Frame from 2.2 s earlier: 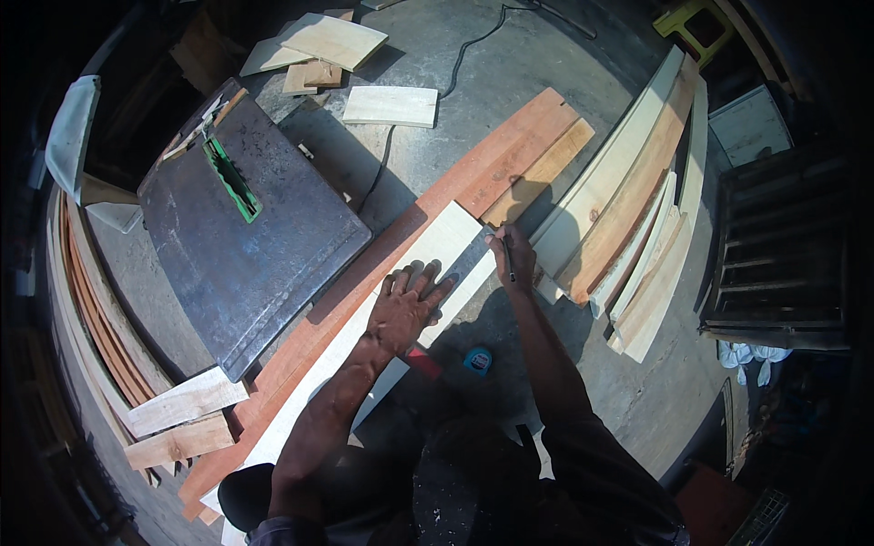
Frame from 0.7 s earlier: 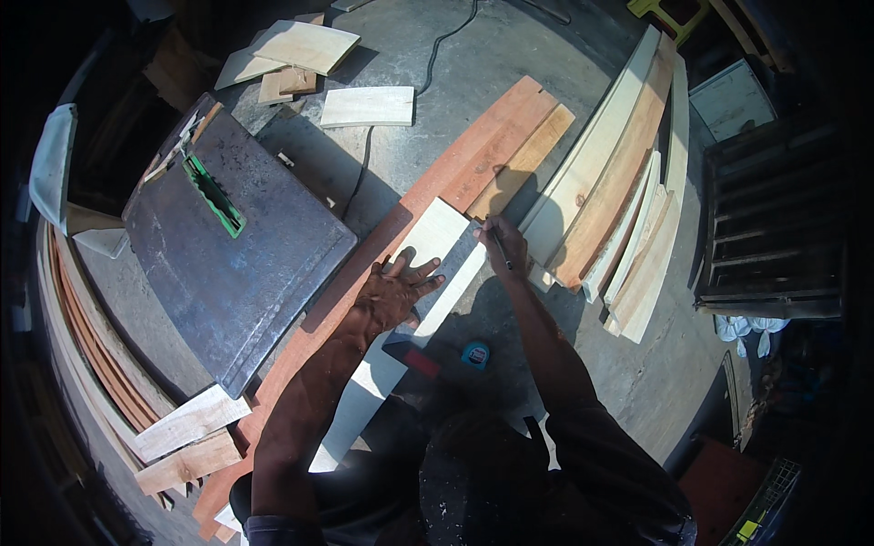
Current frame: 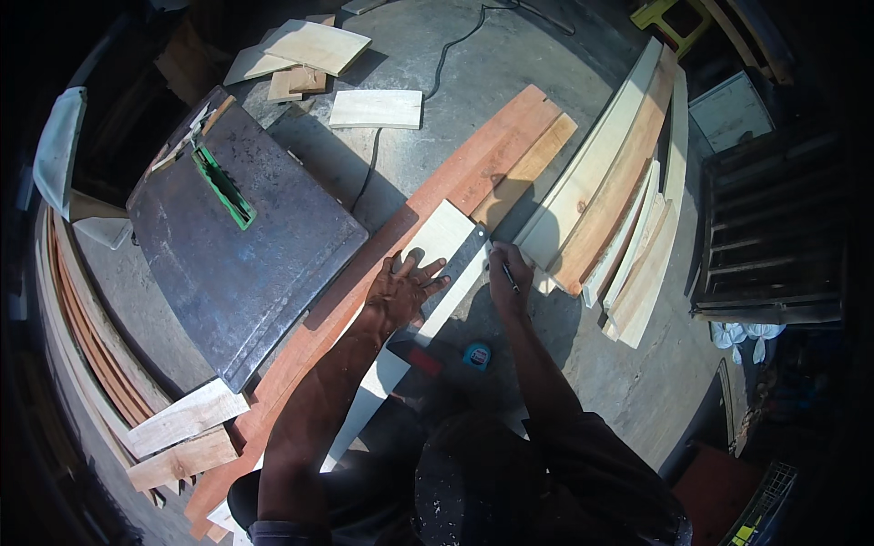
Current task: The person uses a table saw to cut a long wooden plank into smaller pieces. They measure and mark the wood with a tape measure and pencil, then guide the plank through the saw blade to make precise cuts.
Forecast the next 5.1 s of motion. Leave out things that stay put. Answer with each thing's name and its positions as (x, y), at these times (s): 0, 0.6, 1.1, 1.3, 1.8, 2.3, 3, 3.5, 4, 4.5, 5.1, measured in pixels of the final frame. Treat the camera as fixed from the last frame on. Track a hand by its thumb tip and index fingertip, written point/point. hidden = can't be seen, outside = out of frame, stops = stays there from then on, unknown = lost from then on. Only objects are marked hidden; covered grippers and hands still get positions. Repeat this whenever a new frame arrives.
wide pale wooden plank: (376, 341) (376, 341) (376, 341) (376, 341) (352, 371) (442, 326) (326, 221) (441, 389) (393, 383) (374, 380) (365, 372)
metal try square with red handle: (433, 292) (434, 287) (433, 289) (433, 290) (534, 288) hidden hidden (512, 329) stops
dark pencil: (508, 274) (458, 344) (448, 376) hidden hidden hidden hidden hidden (552, 384) stops
left hand: (406, 305)/(440, 272) (416, 321)/(447, 277) (416, 320)/(447, 277) (416, 315)/(427, 263) (399, 308)/(366, 290) (482, 314)/(457, 278) (158, 456)/(213, 263) (313, 327)/(302, 353) (266, 309)/(244, 277) (250, 296)/(231, 265) (242, 294)/(225, 262)
right hand: (496, 251)/(495, 245) (437, 331)/(434, 328) (424, 358)/(427, 343) (419, 375)/(422, 357) (516, 349)/(519, 340) (445, 308)/(449, 262) (497, 346)/(506, 288) (538, 423)/(546, 387) (493, 424)/(496, 396) (478, 417)/(479, 384) (471, 413)/(473, 379)

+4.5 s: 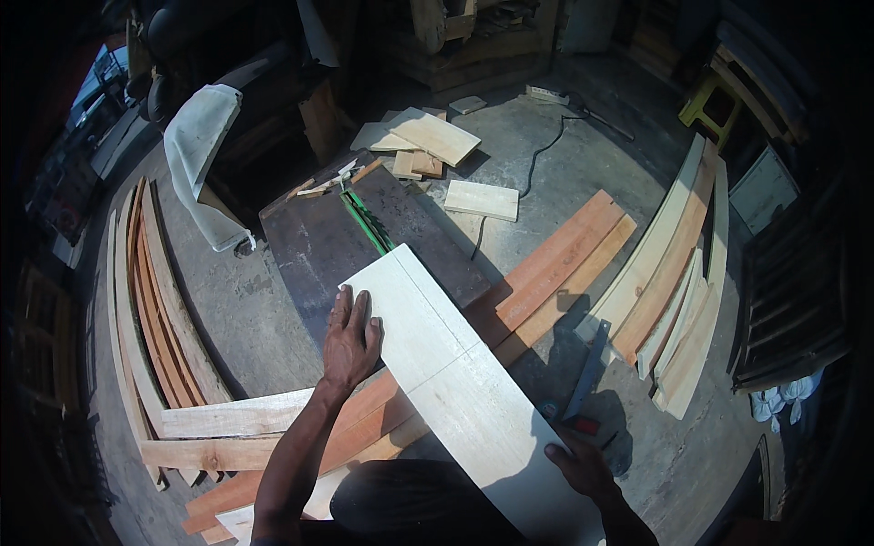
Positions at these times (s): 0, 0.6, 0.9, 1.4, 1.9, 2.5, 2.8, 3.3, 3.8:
wide pale wooden plank: (468, 407) (464, 397) (463, 394) (459, 390) (457, 387) (452, 380) (450, 377) (447, 374) (446, 370)
left hand: (372, 321)/(359, 294) (368, 317)/(355, 289) (366, 316)/(354, 288) (365, 313)/(353, 285) (363, 309)/(352, 281) (361, 304)/(349, 277) (359, 302)/(348, 275) stops
right hand: (550, 449)/(552, 424) (545, 444)/(548, 419) (543, 443)/(548, 419) (541, 441)/(547, 418) (539, 438)/(544, 414) (536, 431)/(540, 410) (532, 428)/(539, 410) (532, 422)/(537, 405) (530, 418)/(536, 397)

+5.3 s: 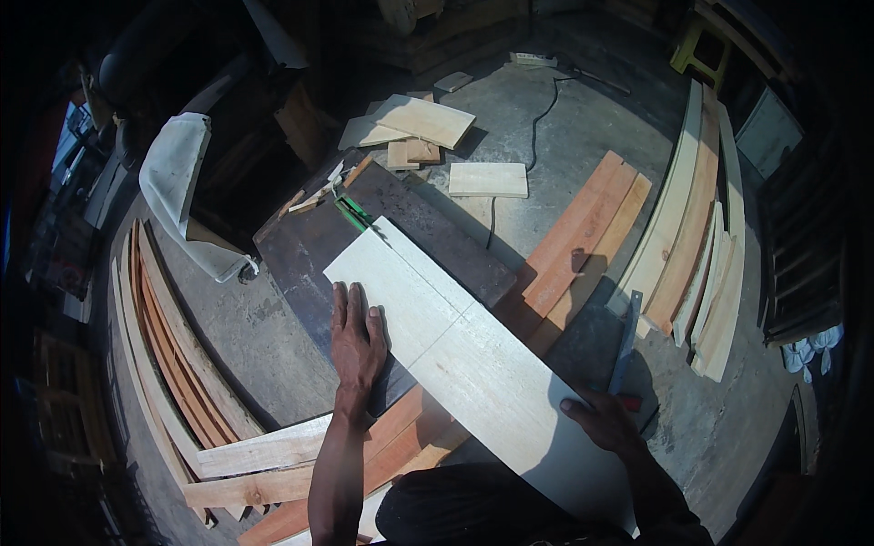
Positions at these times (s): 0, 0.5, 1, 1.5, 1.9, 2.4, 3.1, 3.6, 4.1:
right hand: (565, 407)/(568, 385) (562, 402)/(565, 382) (560, 400)/(563, 381) (560, 399)/(562, 379) (558, 396)/(561, 378) (558, 396)/(561, 376) (556, 395)/(559, 376) stops

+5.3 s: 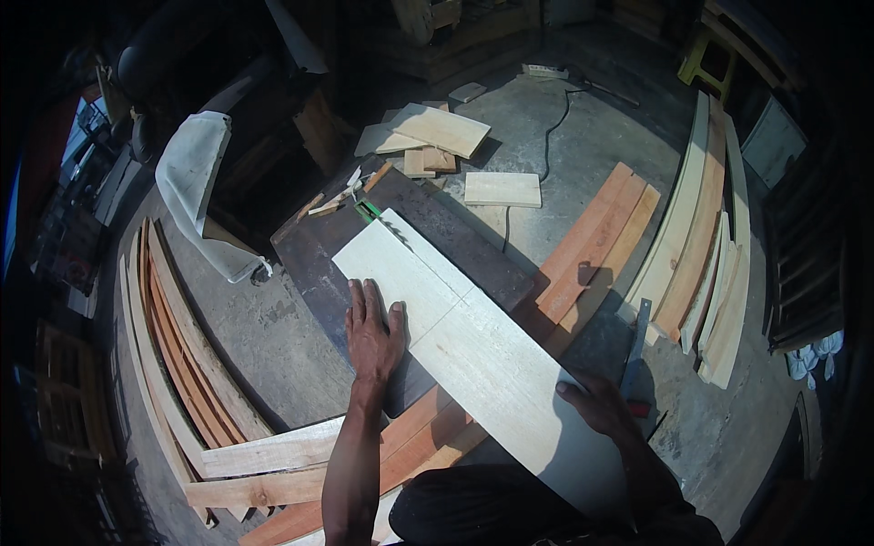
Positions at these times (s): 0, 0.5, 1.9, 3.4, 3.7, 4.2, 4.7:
wide pale wooden plank: (470, 354) (468, 350) (461, 345) (456, 337) (457, 334) (458, 320) (464, 325)
right hand: (561, 388)/(564, 374) (559, 385)/(562, 373) (551, 376)/(559, 360) (546, 367)/(555, 350) (552, 365)/(560, 350) (545, 364)/(543, 345) (548, 360)/(552, 339)

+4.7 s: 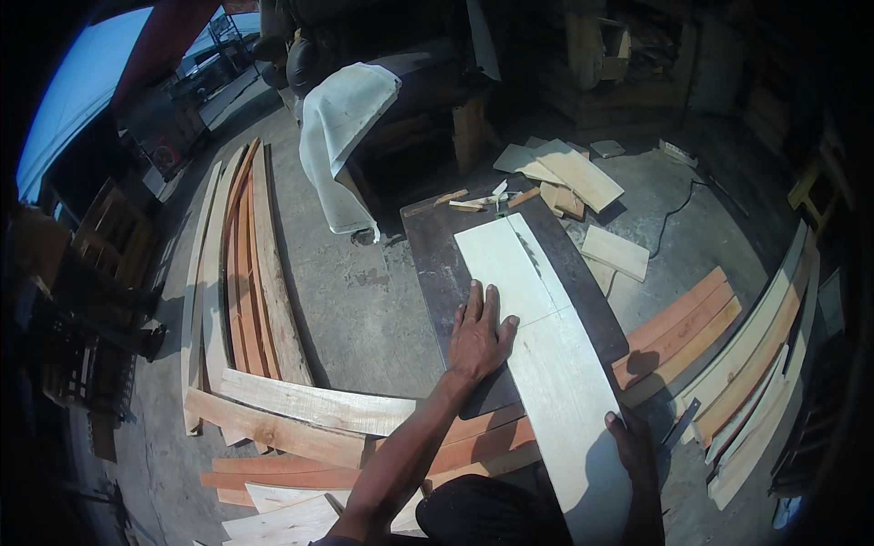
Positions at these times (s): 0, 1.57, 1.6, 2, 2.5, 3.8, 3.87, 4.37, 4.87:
right hand: (609, 418)/(616, 402) (604, 416)/(610, 400) (604, 416)/(610, 400) (603, 410)/(610, 396) (603, 410)/(610, 394) (601, 404)/(609, 390) stops

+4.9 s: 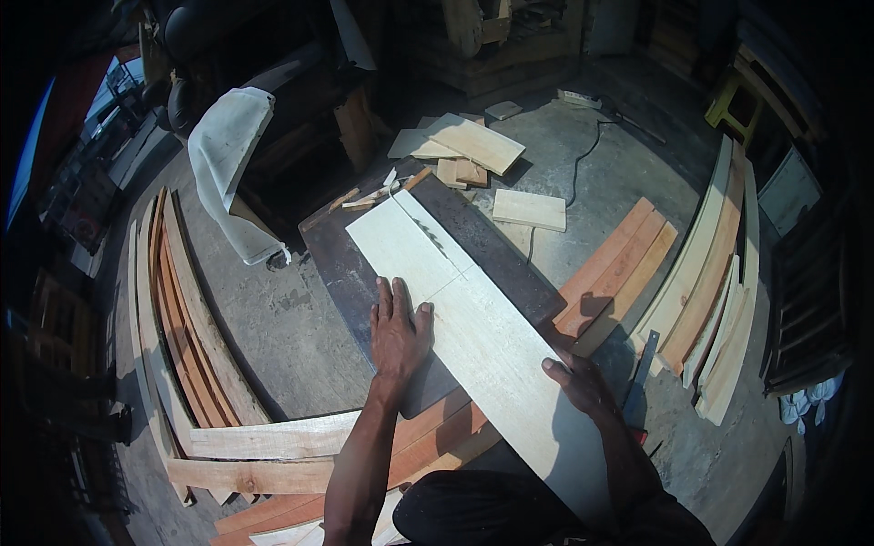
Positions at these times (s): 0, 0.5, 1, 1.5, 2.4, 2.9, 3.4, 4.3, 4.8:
wide pale wooden plank: (470, 326) (468, 324) (467, 324) (466, 322) (465, 319) (464, 318) (464, 316) (488, 356) (565, 419)
right hand: (546, 362)/(552, 343) (545, 361)/(551, 344) (543, 358)/(550, 341) (542, 358)/(548, 342) (541, 354)/(545, 338) (541, 351)/(546, 336) (539, 350)/(546, 336) (567, 387)/(570, 373) (634, 448)/(634, 429)

